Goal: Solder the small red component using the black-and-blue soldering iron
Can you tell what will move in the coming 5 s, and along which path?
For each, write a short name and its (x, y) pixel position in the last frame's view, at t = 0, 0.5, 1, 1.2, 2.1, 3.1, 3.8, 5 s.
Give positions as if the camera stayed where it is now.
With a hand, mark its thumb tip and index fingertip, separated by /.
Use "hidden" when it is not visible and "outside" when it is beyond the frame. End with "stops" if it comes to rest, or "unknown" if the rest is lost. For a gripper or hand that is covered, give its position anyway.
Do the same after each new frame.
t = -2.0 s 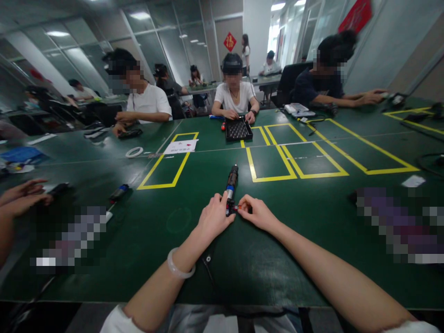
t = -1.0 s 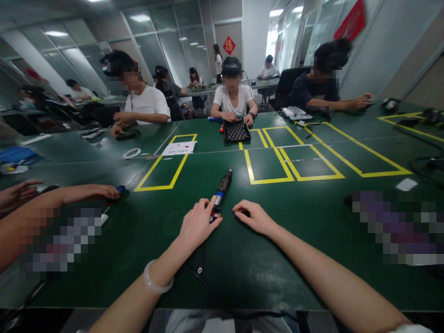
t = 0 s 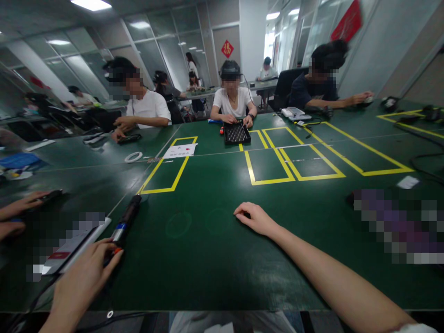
black-and-blue soldering iron: (124, 226) (126, 227) (126, 227) (126, 227) (126, 227) hidden (158, 213) (231, 191)
small red component: (117, 250) (166, 215) (239, 204) (239, 206) (238, 205) (236, 210) (236, 211) (237, 206)
left hand: (122, 252)/(119, 247) (165, 223)/(167, 218) (240, 206)/(239, 204) stops
right hand: (238, 216)/(235, 217) (238, 216)/(235, 217) (240, 211)/(238, 204) (240, 209)/(240, 207) (240, 208)/(240, 205) (239, 211)/(238, 209) (238, 213)/(238, 210) (242, 208)/(239, 206)

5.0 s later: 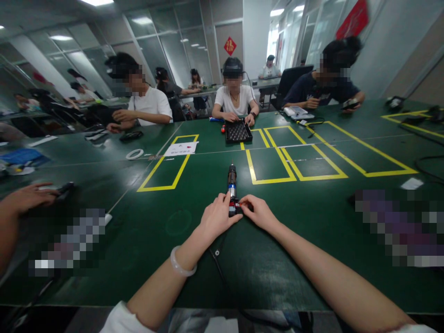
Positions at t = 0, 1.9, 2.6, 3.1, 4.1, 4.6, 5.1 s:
black-and-blue soldering iron: (232, 190) (124, 221) (124, 221) (124, 221) (124, 221) (129, 222) (131, 222)
small red component: (237, 205) (132, 227) (239, 205) (240, 205) (240, 204) (239, 206) (238, 208)
left hand: (241, 214)/(234, 194) (133, 231)/(130, 231) (240, 204)/(240, 205) (240, 208)/(239, 205) (234, 203)/(238, 195) unknown

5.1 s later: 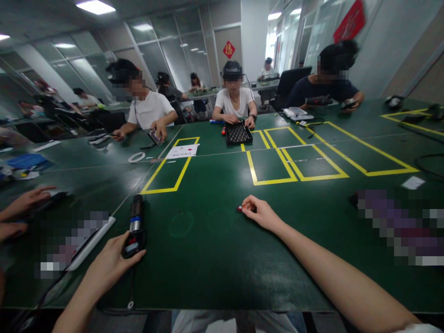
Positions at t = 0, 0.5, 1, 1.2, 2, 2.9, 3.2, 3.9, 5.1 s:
black-and-blue soldering iron: (135, 224) (210, 202) (232, 193) (232, 194) (229, 192) (123, 228) (123, 226) hidden (124, 228)
small red component: (240, 209) (241, 209) (240, 208) (238, 210) (229, 212) (116, 255) (118, 255) hidden (244, 205)
left hand: (142, 247)/(135, 233) (215, 230)/(209, 209) (238, 222)/(230, 201) (238, 222)/(231, 200) (232, 213)/(225, 196) (116, 253)/(119, 237) (120, 254)/(116, 250) unknown

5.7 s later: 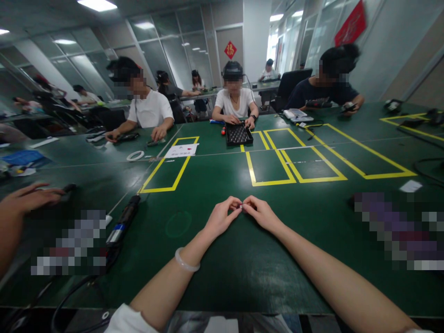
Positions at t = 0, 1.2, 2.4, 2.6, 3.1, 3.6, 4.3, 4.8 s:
black-and-blue soldering iron: (121, 228) (119, 229) (226, 199) (229, 198) (230, 196) (230, 196) (187, 208) (129, 223)
small red component: (241, 207) (239, 208) (236, 212) (234, 215) (231, 217) (230, 218) (183, 229) (125, 245)
left hand: (242, 209)/(243, 205) (112, 262)/(114, 245) (224, 225)/(223, 201) (227, 224)/(226, 201) (229, 224)/(228, 202) (231, 222)/(228, 201) (186, 229)/(181, 211) (126, 243)/(123, 230)
right hand: (243, 206)/(243, 207) (241, 210)/(241, 209) (239, 215)/(239, 213) (237, 218)/(238, 215) (234, 221)/(235, 218) (234, 220)/(233, 219) (239, 218)/(236, 218) (238, 218)/(235, 218)

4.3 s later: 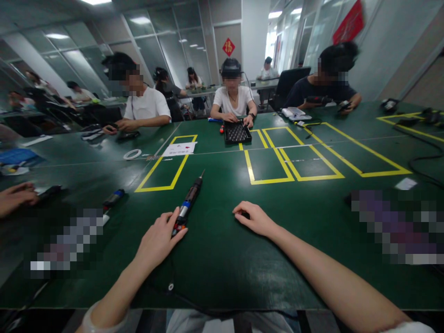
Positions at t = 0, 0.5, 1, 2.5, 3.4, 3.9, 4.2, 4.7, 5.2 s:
black-and-blue soldering iron: (185, 206) (127, 223) (127, 221) (126, 223) (126, 223) (125, 222) (122, 226) (134, 221) (193, 205)
small red component: (181, 228) (122, 244) (116, 237) (236, 207) (236, 207) (235, 207) stops
left hand: (185, 227)/(180, 209) (124, 242)/(121, 229) (123, 238)/(120, 237) (235, 204)/(237, 202) (217, 200)/(222, 199) (127, 241)/(122, 228) (118, 256)/(117, 236) (138, 247)/(135, 226) (193, 236)/(193, 210)
right hand: (238, 216)/(234, 216) (237, 217)/(234, 216) (237, 217)/(234, 217) (240, 206)/(240, 208) (238, 209)/(238, 207) (237, 208)/(237, 207) stops

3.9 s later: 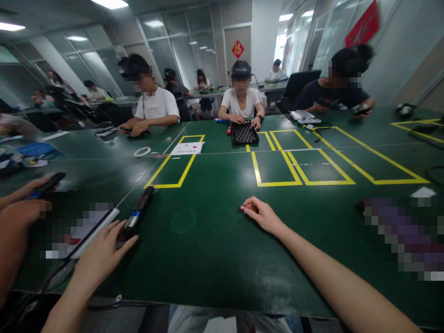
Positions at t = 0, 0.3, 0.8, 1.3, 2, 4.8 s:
black-and-blue soldering iron: (136, 216) (133, 220) (144, 216) (202, 203) (233, 194) (128, 219)
small red component: (242, 208) (242, 208) (240, 208) (240, 206) (238, 209) (118, 245)
left hand: (137, 235)/(132, 222) (128, 248)/(127, 229) (147, 242)/(144, 221) (200, 234)/(201, 209) (237, 224)/(235, 200) (123, 248)/(121, 250)

